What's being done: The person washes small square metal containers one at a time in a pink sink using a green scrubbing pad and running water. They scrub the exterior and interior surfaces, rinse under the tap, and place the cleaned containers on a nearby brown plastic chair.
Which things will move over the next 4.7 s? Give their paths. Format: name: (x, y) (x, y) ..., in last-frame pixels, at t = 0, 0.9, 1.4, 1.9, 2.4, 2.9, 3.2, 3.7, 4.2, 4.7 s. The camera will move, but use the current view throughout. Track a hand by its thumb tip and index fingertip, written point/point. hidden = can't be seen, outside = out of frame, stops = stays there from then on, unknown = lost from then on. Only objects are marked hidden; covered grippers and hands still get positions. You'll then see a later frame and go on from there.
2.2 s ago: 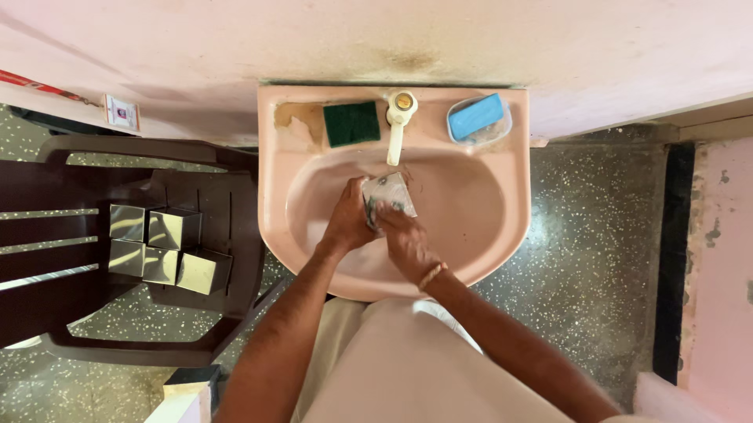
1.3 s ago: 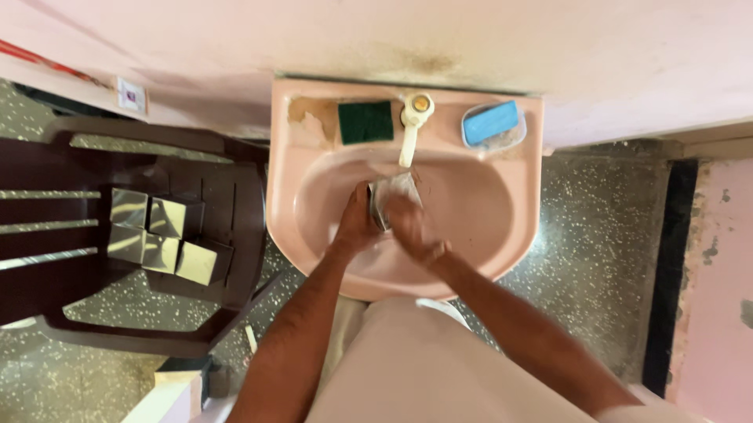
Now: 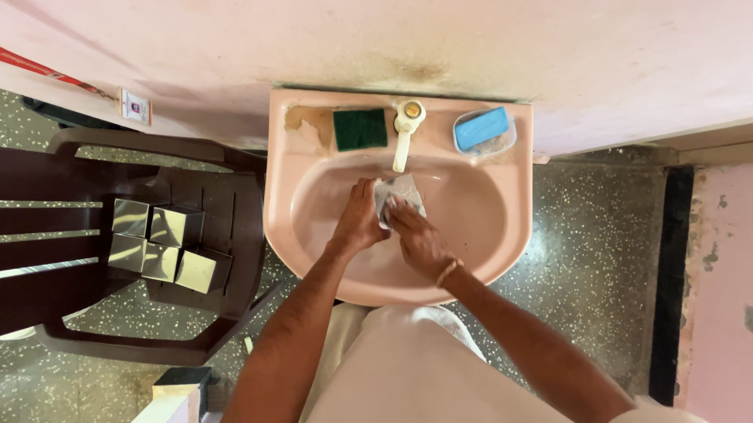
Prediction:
square steel container: (398, 199) (395, 202) (381, 204) (392, 201) (394, 202) (395, 201) (381, 202) (392, 201) (380, 205) (387, 199)
small soapy green scrubbing pad: (392, 207) (380, 196) (393, 185) (407, 198) (386, 221) (386, 207) (383, 205) (379, 203) (397, 193) (396, 204)
left hand: (389, 232)/(380, 179) (392, 235)/(373, 184) (382, 234)/(372, 185) (382, 232)/(372, 180) (392, 231)/(394, 179) (386, 223)/(380, 177) (389, 229)/(376, 182) (386, 224)/(374, 178) (385, 230)/(370, 183) (380, 212)/(370, 179)
right hand: (409, 231)/(390, 211) (383, 220)/(373, 198) (392, 210)/(392, 181) (400, 230)/(406, 205) (394, 235)/(391, 222) (388, 238)/(381, 210) (392, 216)/(389, 187) (383, 231)/(373, 204) (403, 207)/(400, 190) (402, 235)/(393, 213)

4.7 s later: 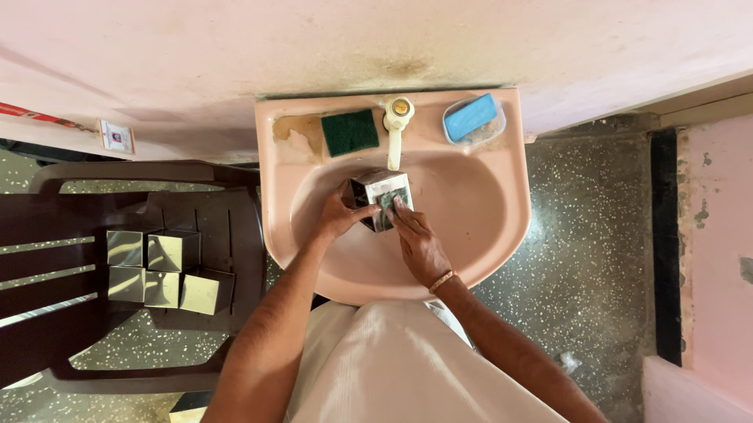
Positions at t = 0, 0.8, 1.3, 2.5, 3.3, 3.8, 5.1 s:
small soapy green scrubbing pad: (392, 202) (394, 204) (390, 199) (365, 196) (389, 199) (386, 189) (413, 219)
left hand: (377, 212)/(362, 180) (381, 234)/(362, 179) (384, 232)/(366, 181) (379, 222)/(363, 184) (386, 230)/(363, 191) (382, 226)/(361, 193) (382, 246)/(364, 189)
right hand: (401, 233)/(390, 211) (400, 221)/(396, 197) (395, 224)/(392, 195) (364, 221)/(369, 188) (384, 238)/(388, 199) (382, 215)/(393, 182) (422, 226)/(418, 210)

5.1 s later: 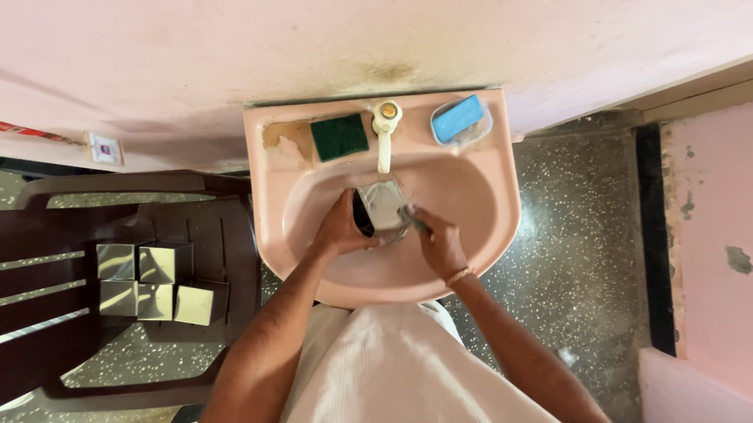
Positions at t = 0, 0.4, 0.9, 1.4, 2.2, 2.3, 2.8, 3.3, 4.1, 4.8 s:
small soapy green scrubbing pad: (411, 217) (394, 186) (367, 223) (384, 198) (379, 219) (385, 202) (389, 185) (385, 189) (388, 183) (368, 211)
left hand: (381, 245)/(361, 188) (383, 219)/(370, 196) (373, 217)/(361, 169) (376, 230)/(359, 176) (371, 229)/(357, 175) (374, 231)/(357, 176) (371, 236)/(357, 183) (381, 236)/(357, 183) (387, 241)/(365, 184) (379, 227)/(367, 185)
right hand: (420, 224)/(415, 207) (397, 207)/(399, 177) (374, 244)/(369, 211) (391, 215)/(384, 188) (391, 232)/(381, 209) (394, 219)/(385, 198) (387, 202)/(382, 198) (391, 200)/(383, 189) (392, 199)/(387, 185) (369, 223)/(370, 221)

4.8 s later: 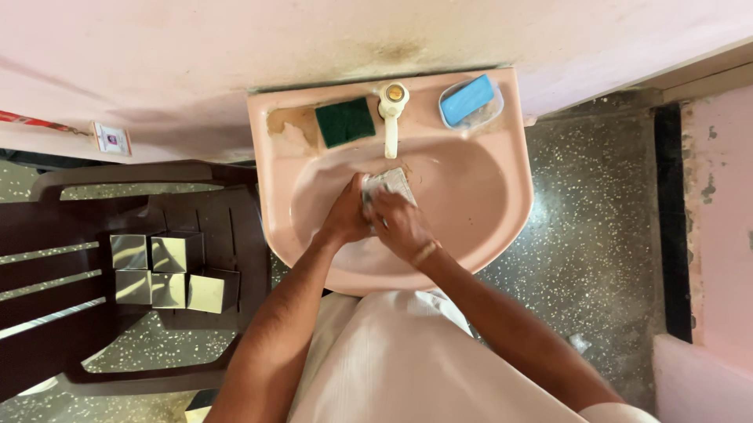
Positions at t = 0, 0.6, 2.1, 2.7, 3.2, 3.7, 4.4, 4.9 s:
square steel container: (389, 192) (386, 197) (378, 201) (384, 196) (386, 196) (388, 197) (374, 195) (377, 185)
small soapy green scrubbing pad: (374, 202) (403, 192) (393, 190) (394, 208) (406, 205) (411, 215) (384, 186) (397, 173)
left hand: (385, 219)/(373, 176) (389, 231)/(373, 180) (387, 234)/(367, 183) (387, 232)/(369, 183) (387, 232)/(365, 188) (388, 233)/(369, 184) (388, 223)/(345, 169) (381, 220)/(365, 165)
right hand: (375, 215)/(376, 212) (395, 199)/(396, 198) (381, 200)/(383, 195) (392, 213)/(395, 212) (401, 226)/(403, 220) (403, 224)/(404, 221) (390, 196)/(384, 175) (396, 200)/(384, 189)

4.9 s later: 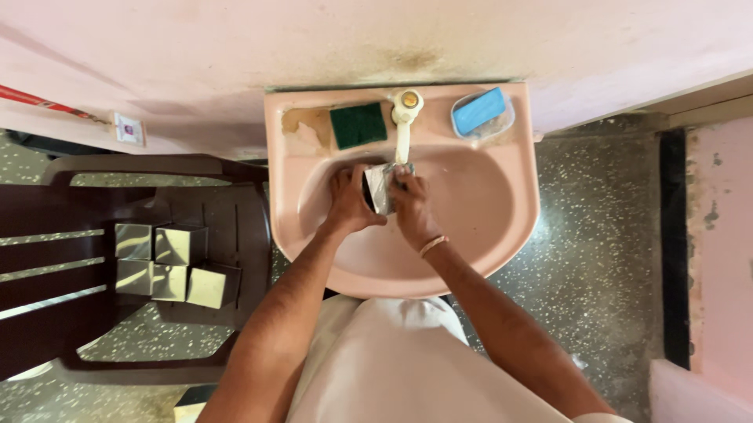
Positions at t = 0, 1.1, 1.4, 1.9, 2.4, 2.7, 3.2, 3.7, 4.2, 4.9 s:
square steel container: (382, 188) (392, 189) (401, 193) (406, 194) (406, 194) (406, 194) (406, 194) (406, 194) (406, 194) (408, 188)
small soapy green scrubbing pad: (401, 177) (415, 187) (449, 194) (456, 190) (409, 187) (404, 188) (397, 189) (396, 188) (403, 173) (429, 204)
left hand: (383, 223)/(370, 168) (387, 222)/(366, 164) (402, 226)/(394, 163) (410, 155)/(398, 151) (408, 117)/(412, 78) (418, 124)/(412, 84) (434, 110)/(406, 116) (365, 172)/(372, 179) (379, 176)/(386, 170) (403, 165)/(407, 169)
right hand: (399, 204)/(387, 193) (432, 181)/(424, 172) (457, 183)/(448, 176) (457, 174)/(446, 174) (410, 170)/(395, 172) (403, 168)/(390, 173) (398, 171)/(386, 174) (393, 158)/(393, 165) (398, 159)/(393, 164) (418, 203)/(426, 208)

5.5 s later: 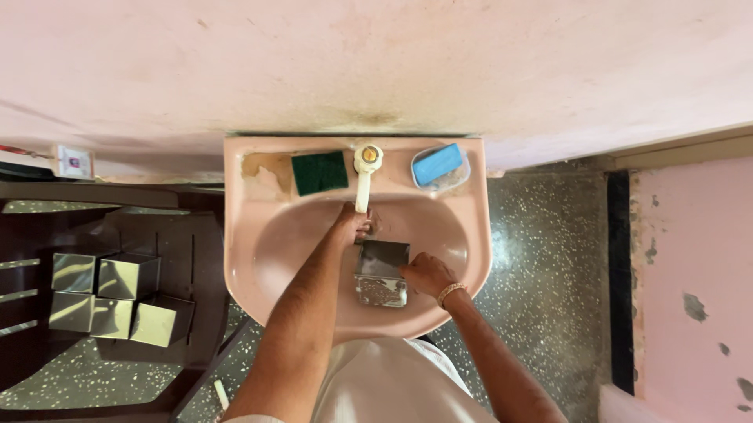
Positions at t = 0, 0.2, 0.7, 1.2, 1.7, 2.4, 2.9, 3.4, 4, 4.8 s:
square steel container: (382, 273) (396, 264) (403, 256) (401, 257) (401, 254) (328, 246) (322, 254) stops
left hand: (369, 211)/(370, 214) (368, 207)/(372, 217) (362, 213)/(366, 221) (361, 204)/(367, 210) (367, 204)/(370, 210) (317, 240)/(307, 227) (310, 245)/(302, 232) stops
right hand: (405, 269)/(413, 287) (418, 266)/(424, 285) (423, 262)/(432, 273) (420, 260)/(429, 275) (420, 259)/(431, 274) (353, 219)/(346, 214) (343, 214)/(345, 217) (351, 216)/(339, 213) (343, 206)/(341, 214) (342, 204)/(354, 219)

